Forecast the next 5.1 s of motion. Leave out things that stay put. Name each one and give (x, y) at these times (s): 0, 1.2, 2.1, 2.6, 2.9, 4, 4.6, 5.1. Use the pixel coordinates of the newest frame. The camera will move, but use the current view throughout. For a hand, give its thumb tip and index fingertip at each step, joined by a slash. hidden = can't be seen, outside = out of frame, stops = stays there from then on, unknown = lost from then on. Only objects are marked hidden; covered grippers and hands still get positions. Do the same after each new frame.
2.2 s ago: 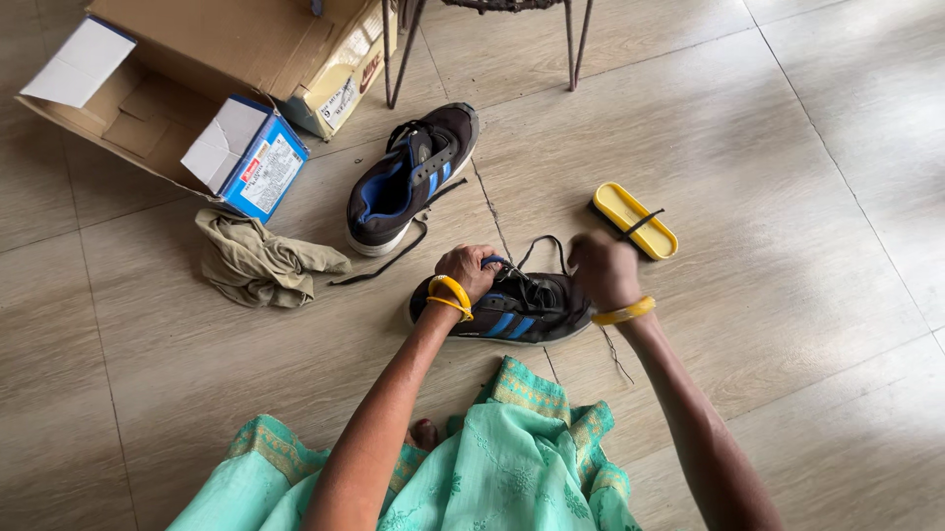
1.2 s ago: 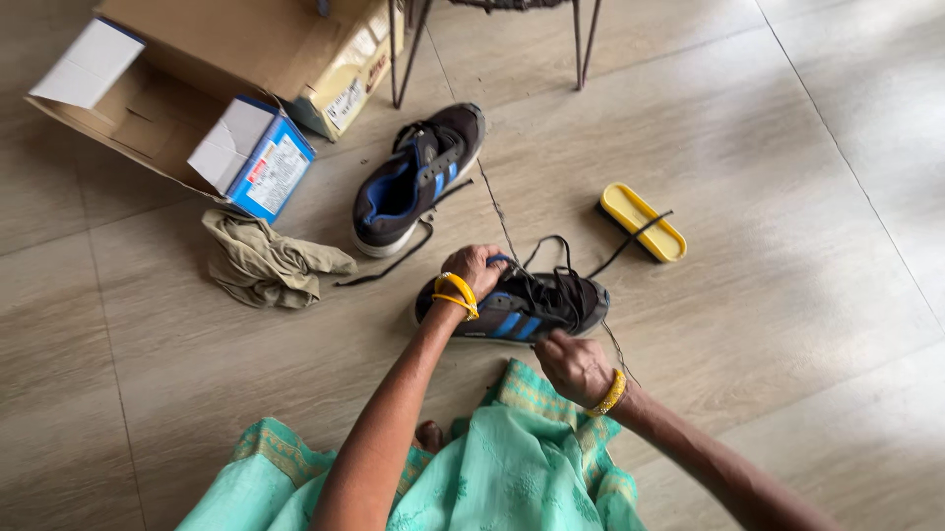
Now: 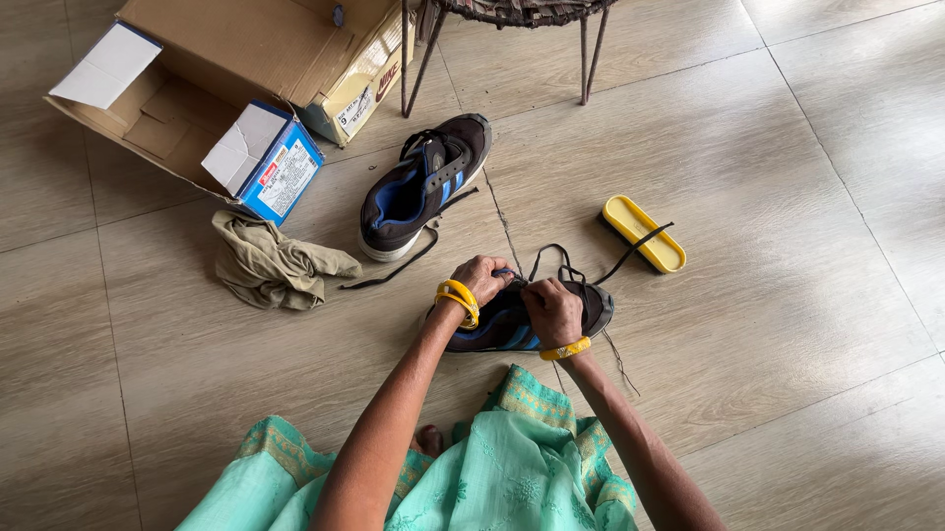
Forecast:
black sneaker with blue stripes: (517, 317) (512, 313) (502, 305) (496, 303) (496, 304) (500, 304) stops
thin metal wire: (611, 348) (608, 347) (590, 331) (492, 291) (492, 291) hidden hidden hidden
left hand: (514, 278)/(512, 277) (506, 273)/(505, 269) (478, 275)/(475, 273) (479, 275)/(476, 273) (480, 275)/(478, 275) (482, 282)/(485, 269) (493, 286)/(495, 279) (490, 290)/(492, 280)
right hand: (525, 292)/(528, 290) (533, 276)/(542, 270) (588, 298)/(588, 289) (494, 300)/(490, 287) (494, 302)/(490, 287) (491, 305)/(492, 297) (499, 301)/(497, 299) (500, 310)/(491, 305)

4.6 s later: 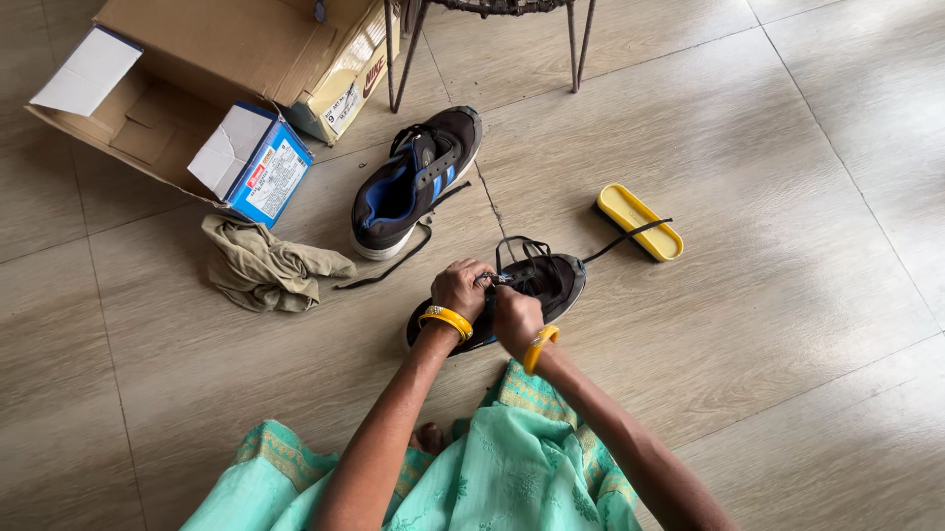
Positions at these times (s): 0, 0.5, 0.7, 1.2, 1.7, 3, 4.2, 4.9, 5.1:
black sneaker with blue stripes: (499, 302) (499, 304) (500, 304) (505, 301) (505, 293) (488, 318) (496, 321) (495, 313) (503, 328)
black shoelace: (530, 252) (530, 252) (530, 252) (530, 252) (549, 245) (535, 252) (517, 262) (517, 262) (534, 278)
left hand: (490, 279)/(491, 273) (487, 284)/(488, 273) (488, 281)/(487, 272) (491, 271)/(492, 266) (484, 268)/(485, 268) (482, 285)/(486, 281) (485, 276)/(488, 275) (489, 294)/(487, 272) (490, 315)/(491, 283)
right hand: (496, 294)/(494, 292) (497, 303)/(488, 299) (519, 319)/(509, 301) (601, 300)/(601, 296) (504, 266)/(498, 259) (645, 126)/(656, 129) (545, 229)/(547, 218) (535, 265)/(536, 259) (609, 225)/(620, 203)

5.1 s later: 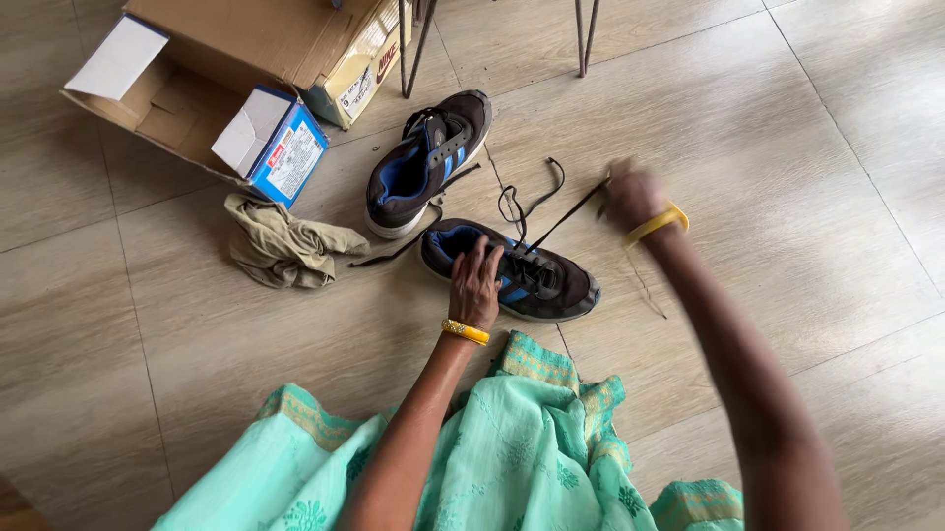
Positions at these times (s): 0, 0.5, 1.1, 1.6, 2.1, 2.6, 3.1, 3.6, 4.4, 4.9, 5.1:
black sneaker with blue stripes: (508, 273) (542, 251) (542, 251) (542, 251) (542, 251) (542, 251) (542, 251) (516, 264) (532, 257) stops
black shoelace: (539, 239) (555, 221) (561, 207) (559, 242) (546, 261) (591, 266) (583, 256) (581, 203) stops
left hand: (498, 279)/(499, 246) (497, 344)/(487, 315) (478, 320)/(475, 316) (425, 258)/(430, 251) (535, 274)/(544, 244) (540, 242)/(544, 247) (493, 262)/(494, 257) (510, 274)/(497, 249) (484, 266)/(497, 258) (484, 264)/(498, 257) (499, 265)/(493, 247)
right hand: (611, 193)/(622, 172) (626, 164)/(622, 165) (574, 206)/(578, 211) (558, 330)/(562, 327) (541, 259)/(544, 260) (689, 201)/(673, 193) (779, 155)/(777, 142) (539, 240)/(530, 243) (551, 256)/(535, 246) (531, 269)/(525, 268) (524, 265)/(521, 264)

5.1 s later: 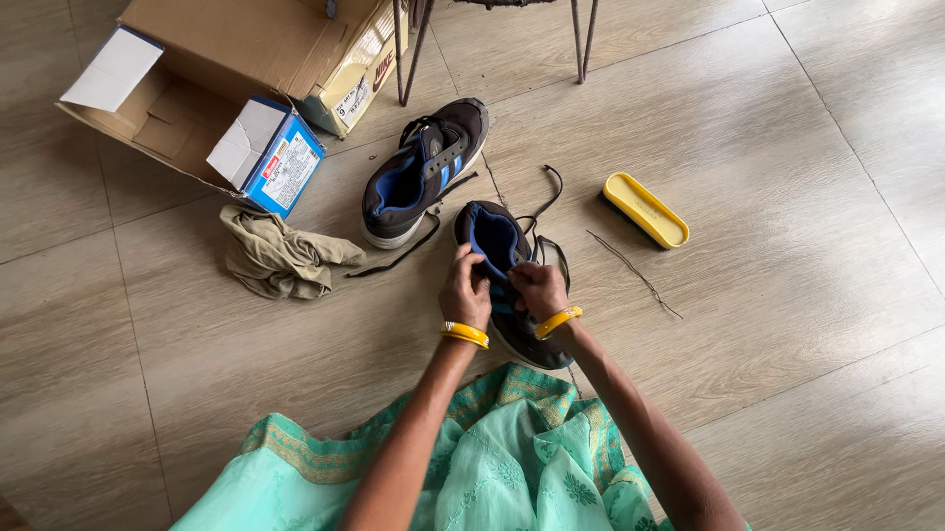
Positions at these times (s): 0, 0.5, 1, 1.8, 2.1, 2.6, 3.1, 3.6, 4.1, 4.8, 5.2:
thin metal wire: (635, 271) (635, 271) (635, 271) (635, 271) (635, 271) (635, 271) (628, 272) (561, 310) (550, 316) (554, 320) (570, 326)
left hand: (484, 278)/(478, 260) (497, 279)/(494, 297) (494, 286)/(482, 301) (493, 282)/(496, 294) (501, 284)/(499, 295) (501, 293)/(492, 300) (497, 290)/(498, 296) (501, 295)/(499, 300) stops
right hand: (511, 277)/(509, 275) (497, 309)/(503, 303) (538, 259)/(534, 257) (511, 300)/(507, 293) (511, 306)/(507, 294) (517, 302)/(513, 295) (615, 258)/(612, 256) (539, 301)/(530, 296) (532, 312)/(521, 296) (528, 317)/(512, 301) (536, 319)/(513, 302)

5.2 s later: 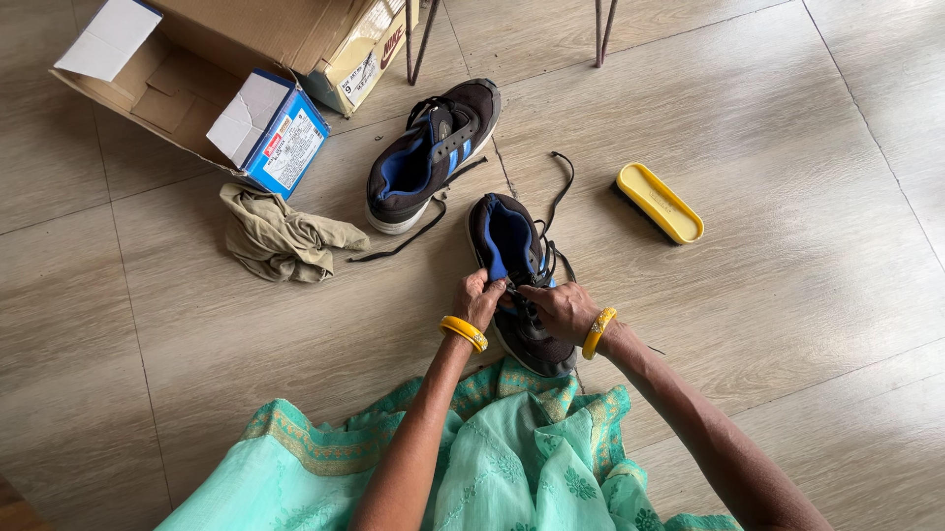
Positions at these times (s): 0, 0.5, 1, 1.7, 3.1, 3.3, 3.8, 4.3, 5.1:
thin metal wire: (576, 313) (574, 308) (562, 300) (581, 304) (556, 297) (556, 298) (605, 301) hidden hidden
left hand: (503, 277)/(505, 287) (508, 276)/(501, 283) (511, 276)/(505, 282) (509, 273)/(504, 282) (509, 278)/(504, 282) (510, 278)/(505, 283) (513, 279)/(513, 285) (515, 299)/(515, 291) (520, 287)/(505, 290)
right hand: (540, 303)/(517, 285) (537, 304)/(515, 285) (532, 295)/(517, 281) (540, 296)/(522, 283) (533, 294)/(516, 285) (533, 296)/(517, 285) (530, 294)/(520, 295) (537, 297)/(534, 302) (535, 299)/(532, 301)

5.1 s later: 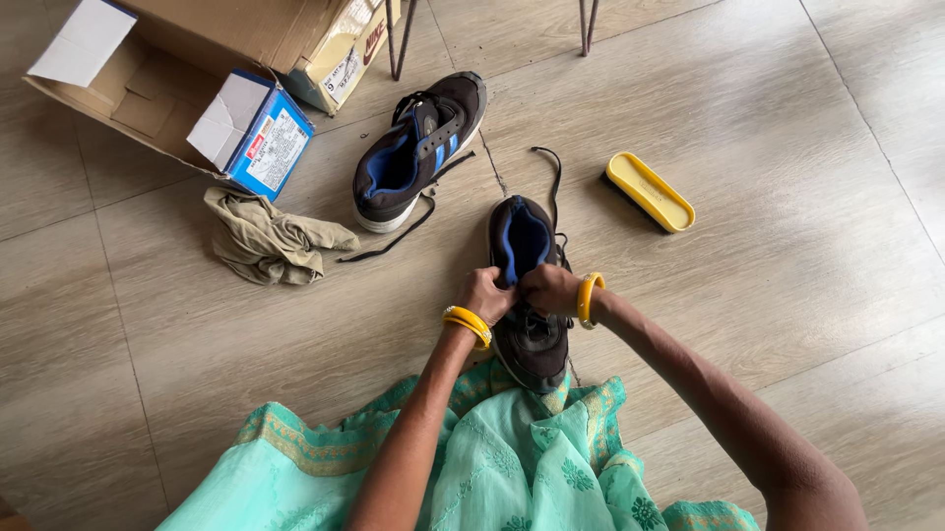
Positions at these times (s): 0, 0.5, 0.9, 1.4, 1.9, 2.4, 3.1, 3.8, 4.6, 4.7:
thin metal wire: hidden (543, 290) (567, 321) (568, 298) (558, 308) (561, 321) (562, 302) (557, 305) hidden hidden
right hand: (529, 297)/(527, 299) (545, 289)/(536, 288) (531, 287)/(521, 285) (557, 277)/(551, 266) (542, 298)/(541, 297) (521, 297)/(521, 295) (543, 295)/(533, 283) (537, 298)/(528, 291) (534, 301)/(529, 302) (529, 291)/(523, 295)

